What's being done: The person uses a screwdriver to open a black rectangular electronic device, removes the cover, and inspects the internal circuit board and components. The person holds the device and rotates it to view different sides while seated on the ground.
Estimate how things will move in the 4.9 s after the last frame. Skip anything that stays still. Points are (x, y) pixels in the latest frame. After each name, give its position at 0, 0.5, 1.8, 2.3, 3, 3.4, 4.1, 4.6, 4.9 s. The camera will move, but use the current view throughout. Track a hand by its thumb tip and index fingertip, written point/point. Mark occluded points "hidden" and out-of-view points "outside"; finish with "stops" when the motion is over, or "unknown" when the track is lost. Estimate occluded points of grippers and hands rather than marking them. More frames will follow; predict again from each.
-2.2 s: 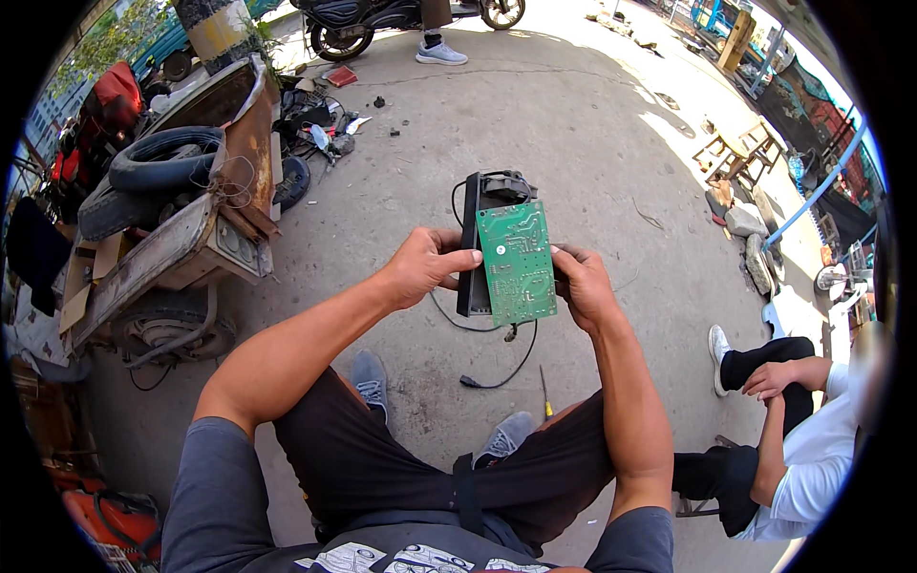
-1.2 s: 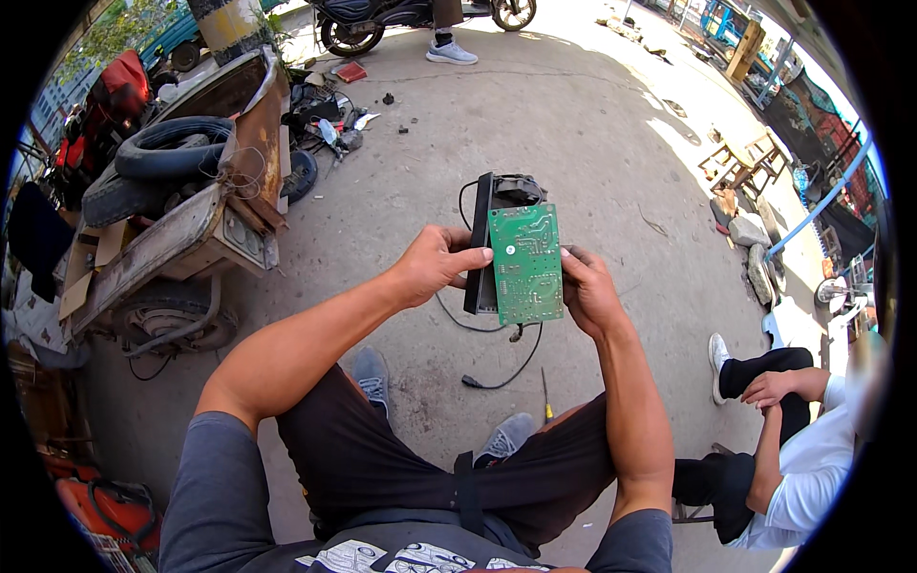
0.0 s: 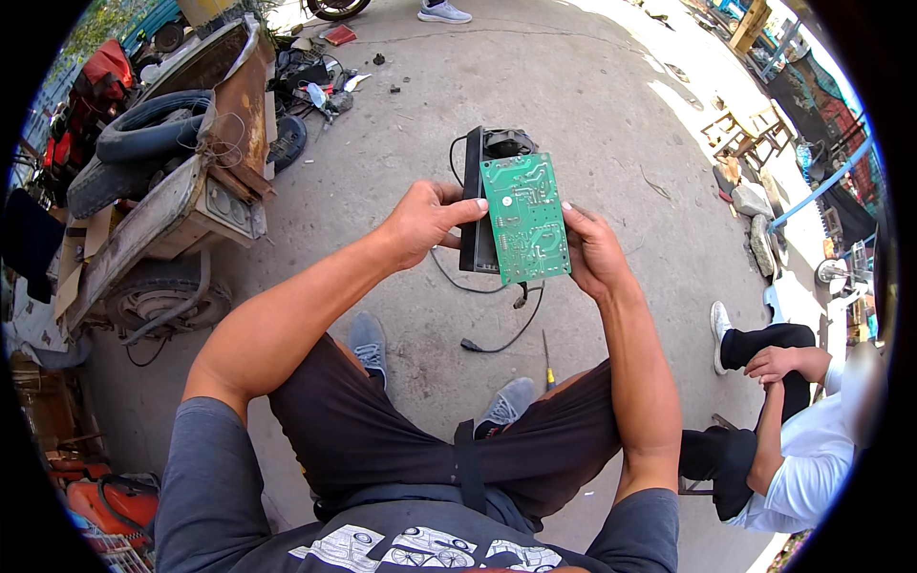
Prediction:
green circuit board: (526, 219) (523, 216) (514, 234) (537, 222) (515, 201) (507, 192) (498, 189) stops
black plastic device casing with fan: (476, 195) (472, 192) (481, 189) (487, 198) (489, 192) (492, 187) (489, 167) stops
left hand: (487, 204)/(485, 205) (483, 202)/(484, 205) (479, 211)/(483, 202) (477, 206)/(477, 202) (493, 214)/(489, 207) (483, 208)/(486, 196) (467, 191)/(476, 180) stops
right hand: (564, 203)/(540, 207) (566, 202)/(544, 202) (558, 227)/(533, 224) (563, 204)/(551, 205) (494, 214)/(554, 198) (491, 227)/(551, 192) (562, 214)/(557, 217) (558, 215)/(549, 223) (559, 215)/(550, 223)

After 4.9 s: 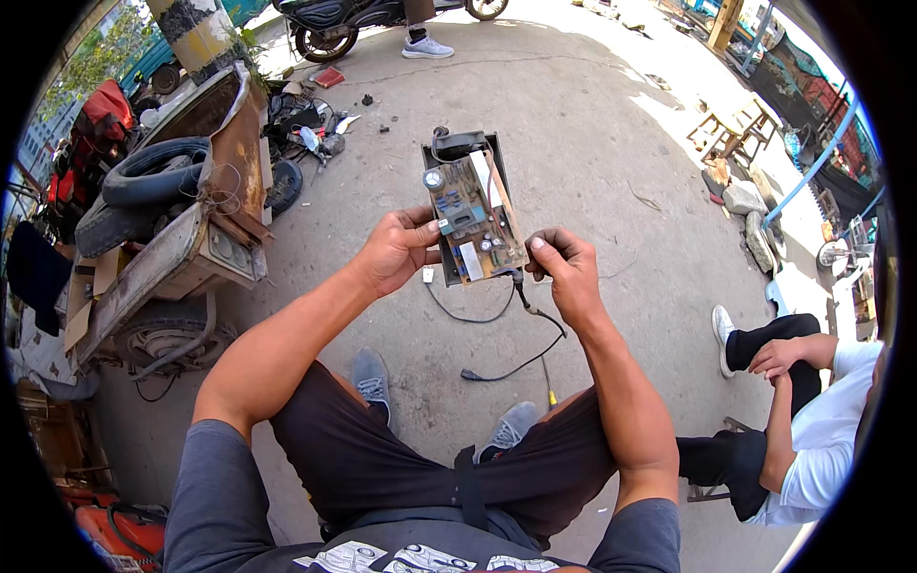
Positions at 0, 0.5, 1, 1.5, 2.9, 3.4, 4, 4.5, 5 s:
green circuit board: (474, 218) (475, 216) (474, 215) (478, 219) (461, 229) (457, 237) stops
black plastic device casing with fan: (466, 199) (464, 198) (464, 198) (470, 201) (492, 201) (497, 218) (500, 222) stops
left hand: (441, 224)/(455, 211) (439, 221)/(455, 211) (442, 220)/(455, 211) (445, 226)/(459, 210) (425, 246)/(454, 211) (429, 246)/(461, 224) stops
right hand: (536, 241)/(529, 250) (534, 242)/(528, 250) (533, 243)/(528, 252) (533, 244)/(526, 252) (510, 268)/(513, 273) (504, 288)/(512, 288) (502, 289)/(511, 290) unknown

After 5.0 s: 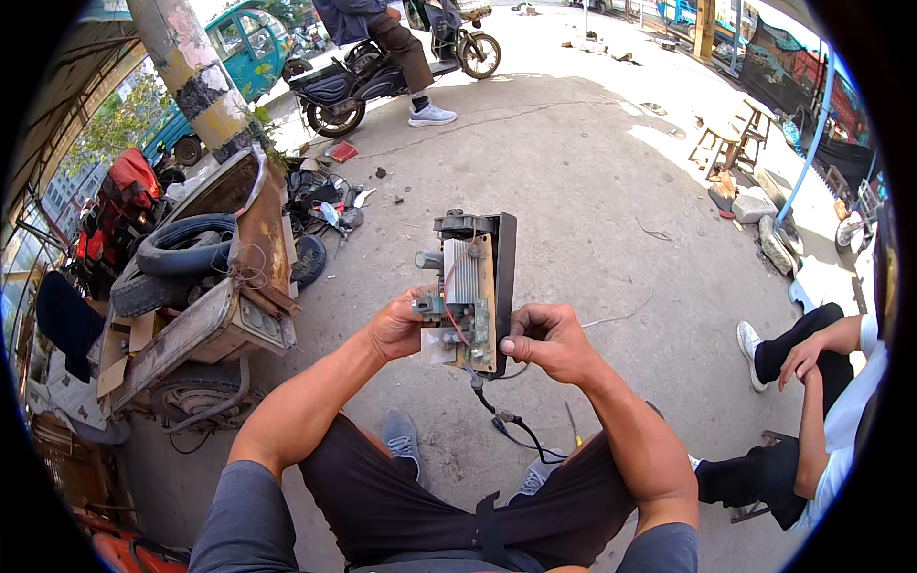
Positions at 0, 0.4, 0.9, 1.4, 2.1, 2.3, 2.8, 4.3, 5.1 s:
black plastic device casing with fan: (502, 284) (502, 283) (502, 275) (504, 257) (505, 256) (506, 257) (506, 258) (509, 270) (511, 275)
right hand: (502, 344)/(513, 344) (502, 341)/(515, 343) (515, 310)/(520, 315) (507, 301)/(506, 262) (505, 302)/(503, 264) (505, 303)/(503, 264) (507, 303)/(505, 265) (515, 298)/(512, 261) (518, 295)/(516, 261)

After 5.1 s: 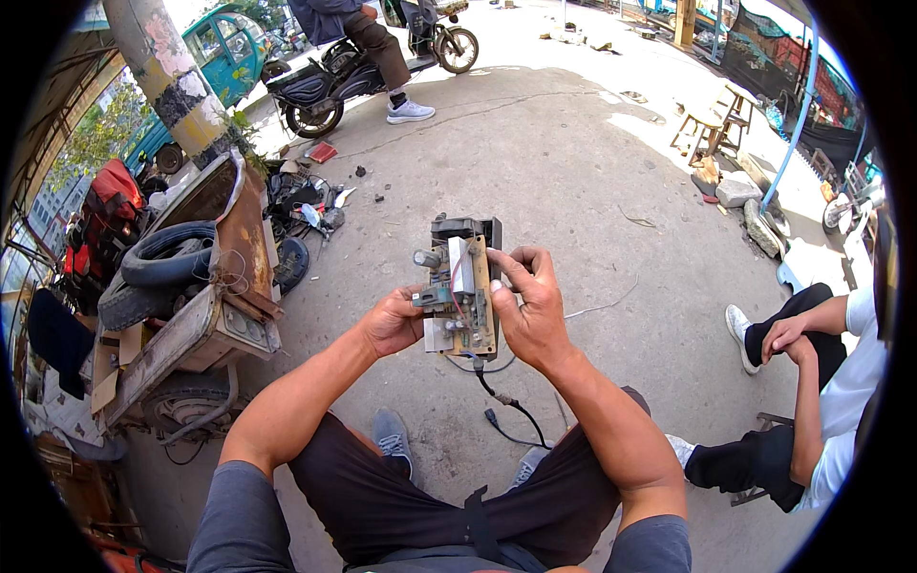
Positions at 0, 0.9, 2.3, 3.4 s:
black plastic device casing with fan: (491, 268) (490, 274) (478, 252) (483, 251)

